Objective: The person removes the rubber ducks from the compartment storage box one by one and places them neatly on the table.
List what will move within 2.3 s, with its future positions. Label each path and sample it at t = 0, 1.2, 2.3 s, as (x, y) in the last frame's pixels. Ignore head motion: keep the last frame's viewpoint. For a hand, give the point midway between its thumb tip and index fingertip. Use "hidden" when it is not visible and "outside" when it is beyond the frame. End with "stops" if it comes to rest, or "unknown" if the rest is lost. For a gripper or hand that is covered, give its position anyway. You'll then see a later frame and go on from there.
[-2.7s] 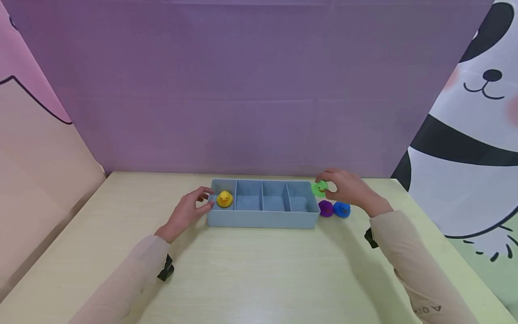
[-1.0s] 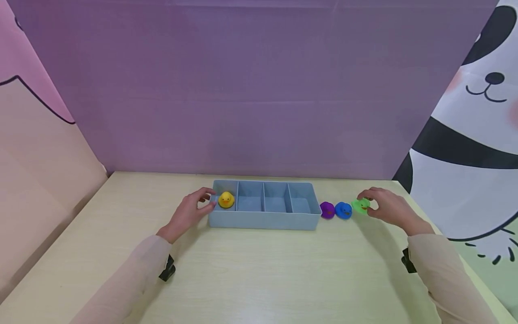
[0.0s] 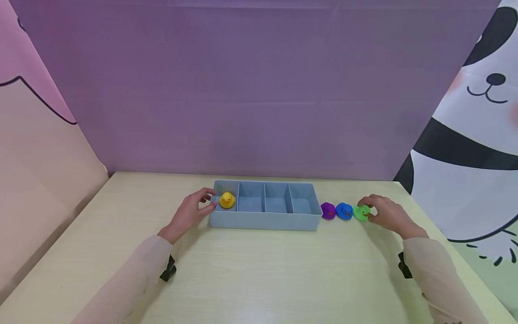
right hand: (369, 211) (359, 202) (331, 198)

